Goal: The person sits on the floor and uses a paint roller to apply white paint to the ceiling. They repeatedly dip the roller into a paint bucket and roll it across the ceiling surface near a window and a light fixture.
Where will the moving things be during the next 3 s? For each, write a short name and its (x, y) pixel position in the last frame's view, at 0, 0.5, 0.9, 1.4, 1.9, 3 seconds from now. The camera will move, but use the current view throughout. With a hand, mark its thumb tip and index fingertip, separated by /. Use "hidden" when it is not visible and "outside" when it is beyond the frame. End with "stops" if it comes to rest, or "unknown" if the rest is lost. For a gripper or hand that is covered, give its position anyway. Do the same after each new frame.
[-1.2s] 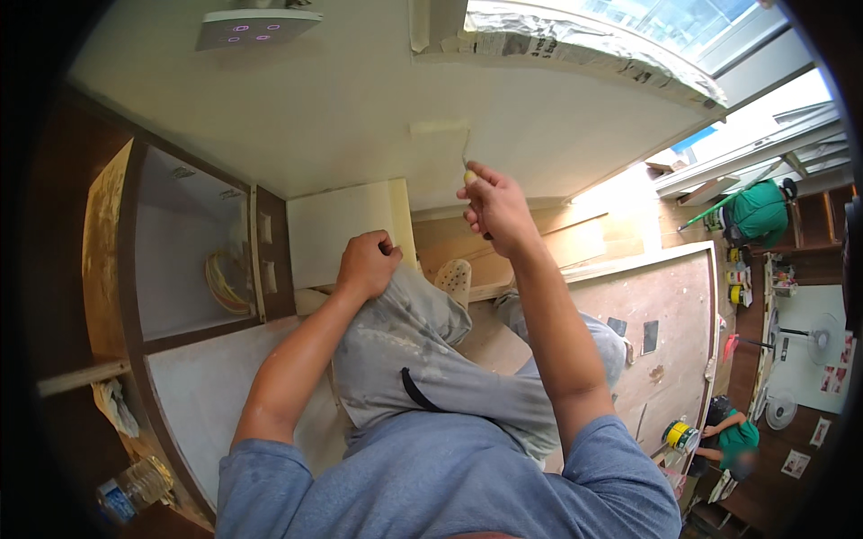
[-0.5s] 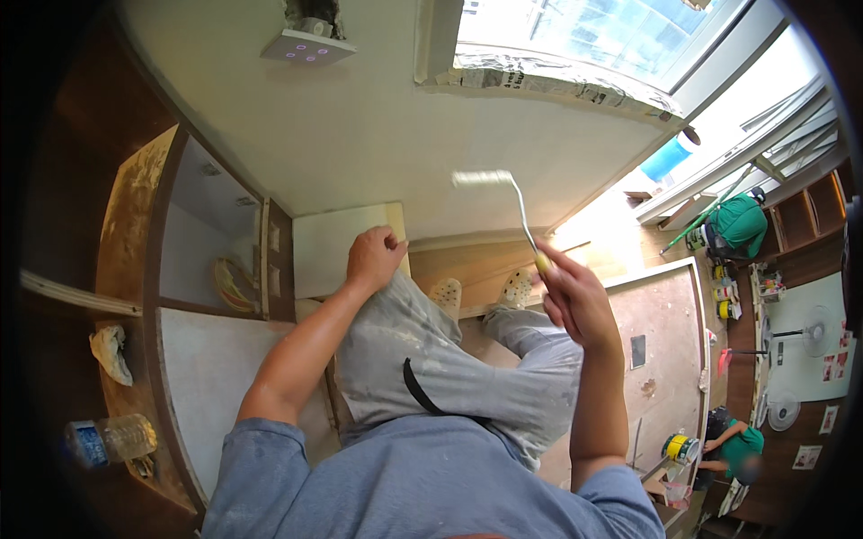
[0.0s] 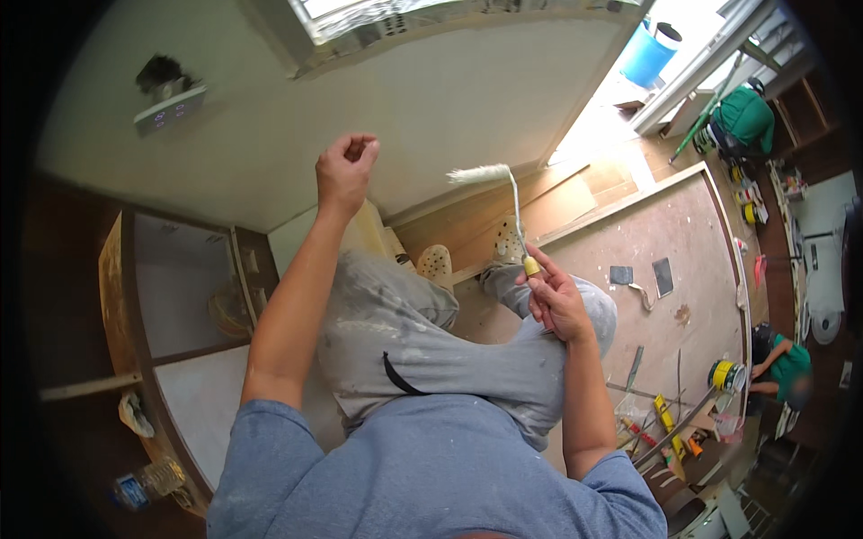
small paint roller with yellow handle: (516, 208) (558, 206) (577, 221) (574, 224) (565, 217) (518, 213)
left hand: (375, 143)/(372, 140) (472, 156)/(475, 144) (527, 191)/(526, 179) (537, 198)/(535, 186) (524, 184)/(522, 179) (332, 225)/(332, 234)
right hand: (532, 283)/(529, 251) (531, 296)/(535, 257) (532, 294)/(535, 255) (535, 296)/(537, 256) (531, 295)/(532, 253) (525, 262)/(523, 238)

